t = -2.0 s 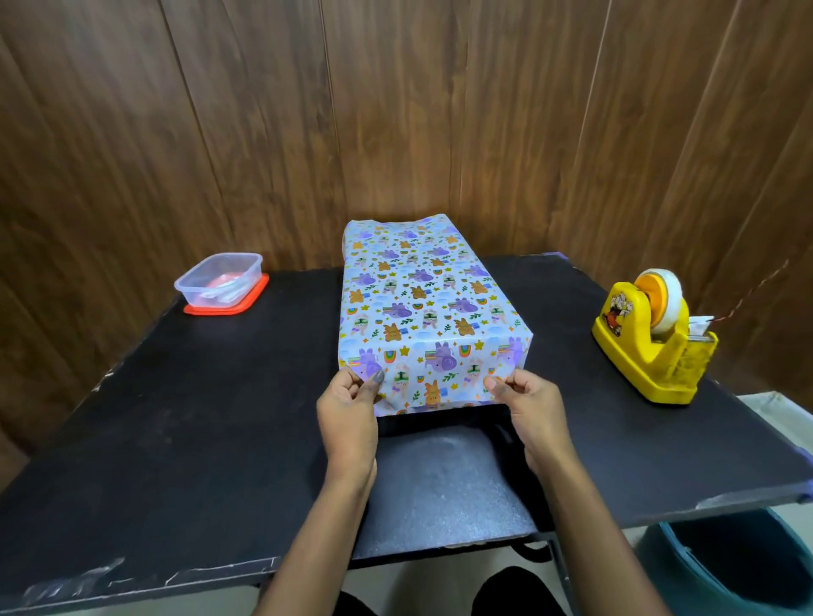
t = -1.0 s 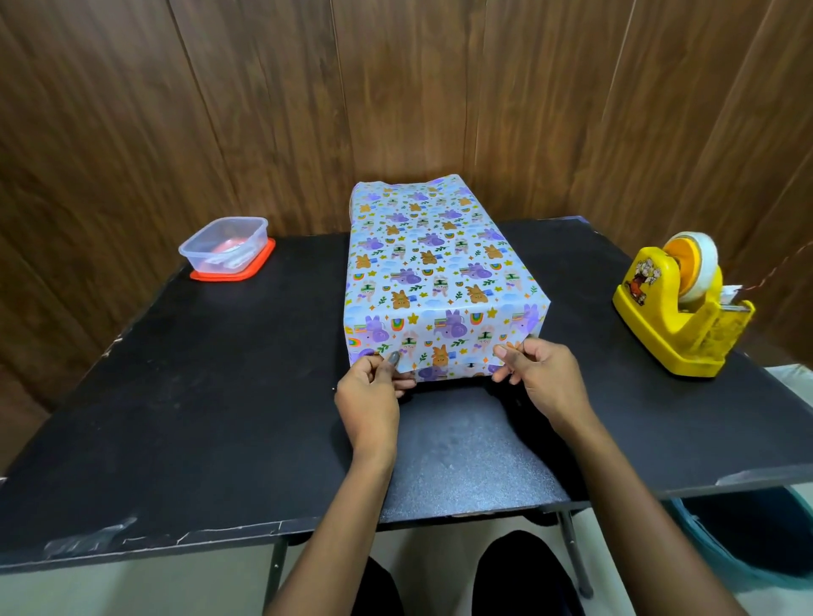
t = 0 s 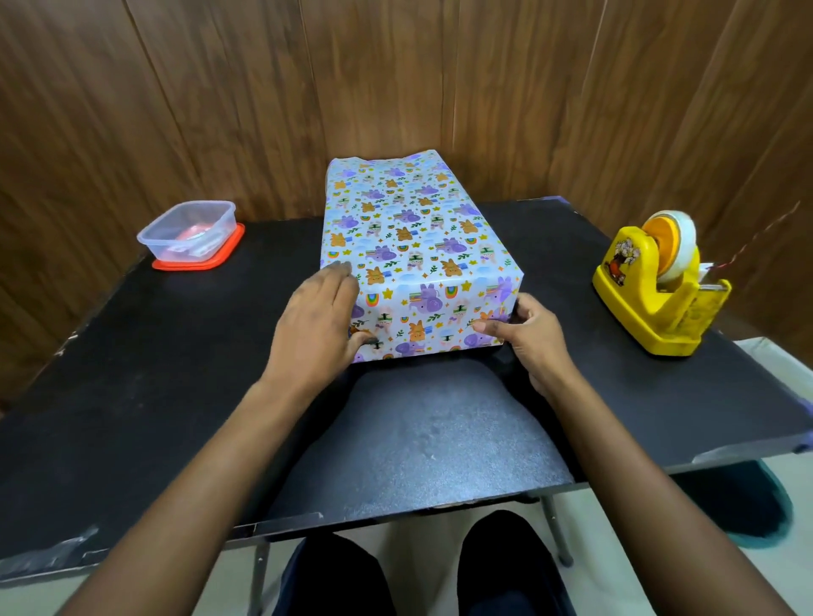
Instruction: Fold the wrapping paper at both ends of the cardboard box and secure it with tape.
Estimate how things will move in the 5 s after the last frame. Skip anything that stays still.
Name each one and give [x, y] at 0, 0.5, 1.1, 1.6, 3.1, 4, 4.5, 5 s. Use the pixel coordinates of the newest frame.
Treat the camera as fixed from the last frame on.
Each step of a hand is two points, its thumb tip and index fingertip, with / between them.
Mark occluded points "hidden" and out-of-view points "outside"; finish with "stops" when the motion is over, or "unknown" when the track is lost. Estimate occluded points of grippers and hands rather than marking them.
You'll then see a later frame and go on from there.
left hand: [366, 347]/[347, 290] [406, 345]/[372, 292] [392, 352]/[367, 294] [390, 352]/[365, 293] [394, 349]/[369, 290] stops
right hand: [472, 332]/[486, 306] [473, 333]/[488, 307] [590, 258]/[617, 231] [700, 252]/[691, 257] [491, 327]/[497, 346] [489, 314]/[523, 336] [501, 323]/[506, 325] [617, 268]/[605, 273]

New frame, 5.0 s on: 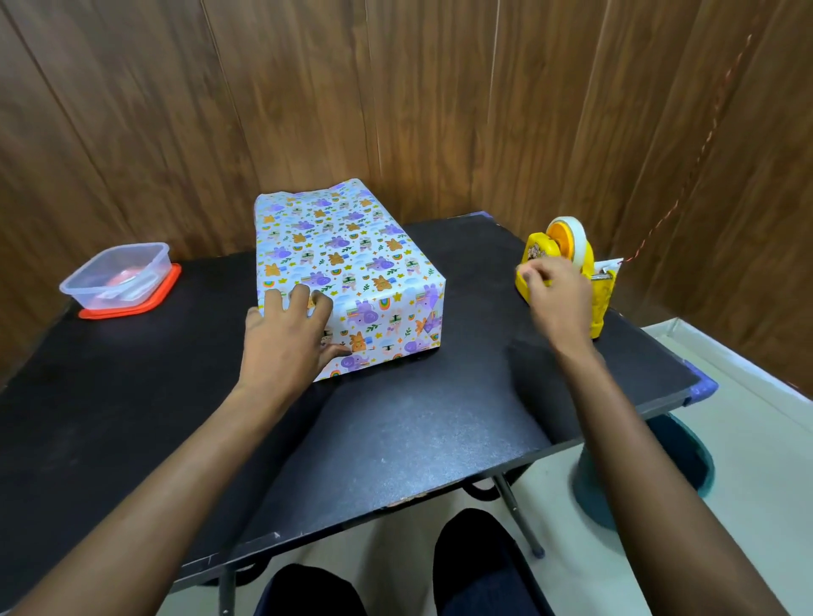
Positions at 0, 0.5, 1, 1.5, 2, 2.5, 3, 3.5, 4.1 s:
piece of clear tape: hidden hidden hidden [605, 277] [474, 314] [309, 352] hidden hidden hidden
left hand: [339, 361]/[306, 311] [340, 362]/[307, 306] [339, 361]/[306, 307] [343, 357]/[310, 304] [323, 351]/[315, 299] [297, 345]/[314, 296] [292, 353]/[311, 301] [292, 348]/[313, 300] [321, 308]/[304, 274]
right hand: [526, 268]/[518, 273] [584, 258]/[597, 269] [599, 261]/[610, 274] [597, 284]/[597, 295] [469, 323]/[471, 326] [307, 353]/[308, 357] [307, 345]/[298, 364] [306, 345]/[326, 377] [415, 272]/[438, 281]

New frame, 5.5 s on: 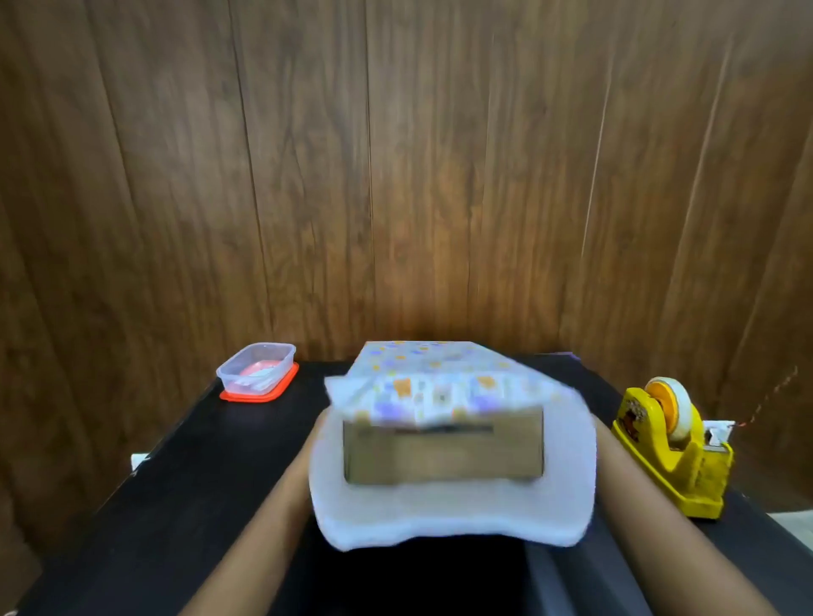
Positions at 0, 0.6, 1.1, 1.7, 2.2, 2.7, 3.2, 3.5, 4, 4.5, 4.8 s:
cardboard box in patterned wrapping paper: [447, 425] [436, 422] [433, 423] [430, 424] [433, 424] [431, 423] [437, 403] [463, 399] [465, 402] [459, 404] [449, 402]
left hand: [353, 408]/[378, 416] [381, 403]/[381, 395] [382, 443]/[376, 411] [407, 426]/[397, 400] [379, 395]/[382, 400] [376, 409]/[387, 412] [440, 346]/[448, 327] [497, 332]/[502, 330] [508, 421]/[511, 346] [484, 374]/[524, 342] [464, 405]/[481, 383]
right hand: [552, 402]/[536, 408] [495, 405]/[486, 413] [497, 418]/[492, 428] [511, 403]/[501, 425] [515, 407]/[490, 419] [513, 423]/[494, 437] [496, 462]/[493, 465] [500, 466]/[491, 468] [489, 414]/[522, 337] [499, 414]/[514, 374] [499, 431]/[507, 396]

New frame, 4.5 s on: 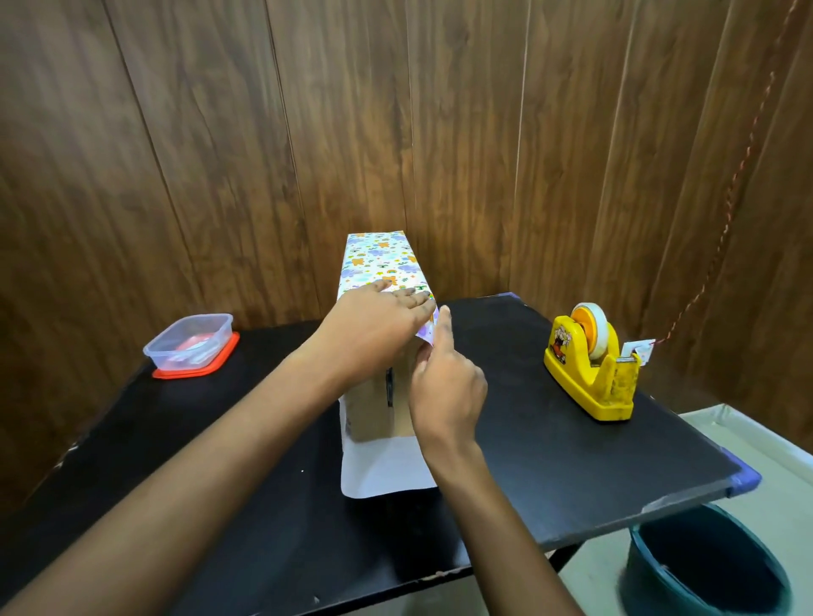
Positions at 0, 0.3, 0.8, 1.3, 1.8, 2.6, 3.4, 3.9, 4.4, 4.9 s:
left hand: [407, 316]/[445, 281] [393, 350]/[410, 327] [402, 340]/[410, 315] [347, 370]/[359, 338] [386, 337]/[368, 300] [390, 319]/[380, 288] [375, 348]/[369, 312] [380, 348]/[370, 309] [369, 309]/[381, 271] [358, 322]/[380, 267]
right hand: [427, 354]/[440, 314] [431, 371]/[437, 337] [440, 357]/[445, 300] [425, 347]/[397, 297] [409, 354]/[406, 316] [418, 376]/[445, 310] [465, 363]/[446, 323] [430, 305]/[432, 316] [396, 300]/[412, 264] [406, 322]/[382, 267]

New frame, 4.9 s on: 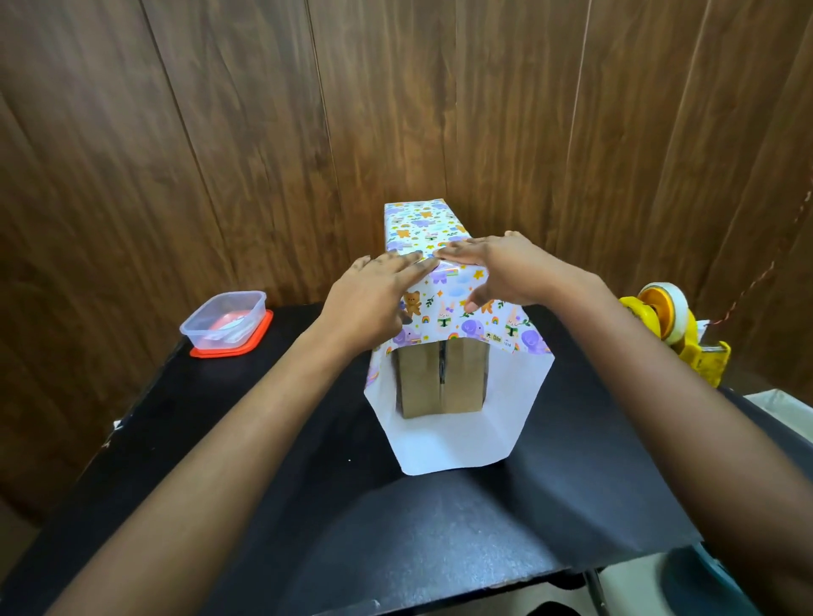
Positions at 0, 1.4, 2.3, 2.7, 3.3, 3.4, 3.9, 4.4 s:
piece of clear tape: hidden hidden hidden [711, 346] [712, 348] [712, 348] [563, 327] [453, 329]
left hand: [410, 304]/[435, 243] [425, 297]/[494, 267] [418, 301]/[493, 273] [419, 304]/[495, 273] [418, 303]/[492, 272] [419, 305]/[493, 274] [423, 298]/[495, 270] [424, 297]/[494, 268]
right hand: [462, 305]/[434, 243] [471, 292]/[477, 265] [682, 329]/[692, 333] [701, 348]/[710, 362] [709, 349]/[703, 364] [710, 347]/[703, 361] [559, 338]/[556, 340] [453, 341]/[436, 339]

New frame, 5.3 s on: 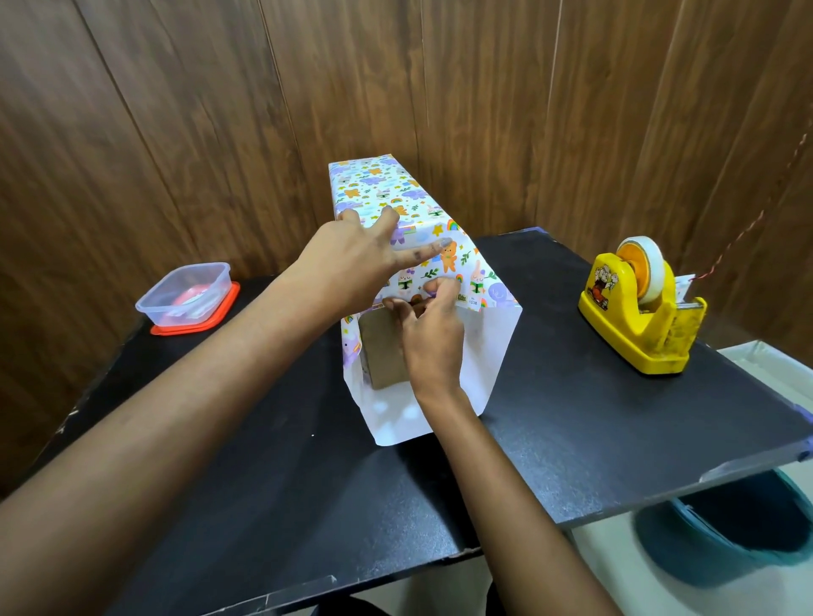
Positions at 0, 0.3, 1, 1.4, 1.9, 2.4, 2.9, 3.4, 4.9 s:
cardboard box in patterned wrapping paper: [405, 283] [406, 284] [405, 288] [378, 289] [363, 301] [406, 267] [377, 289] [380, 285] [375, 291]
left hand: [381, 271]/[452, 226] [378, 269]/[453, 227] [372, 262]/[452, 217] [327, 281]/[368, 191] [266, 326]/[257, 283] [317, 357]/[358, 342] [278, 347]/[298, 373] [366, 249]/[362, 214] [349, 317]/[318, 261]
right hand: [395, 294]/[427, 283] [402, 301]/[416, 323] [400, 318]/[413, 345] [496, 282]/[484, 311] [444, 250]/[429, 264] [424, 133]/[408, 177] [385, 230]/[372, 237] [391, 266]/[361, 221] [351, 236]/[333, 234]

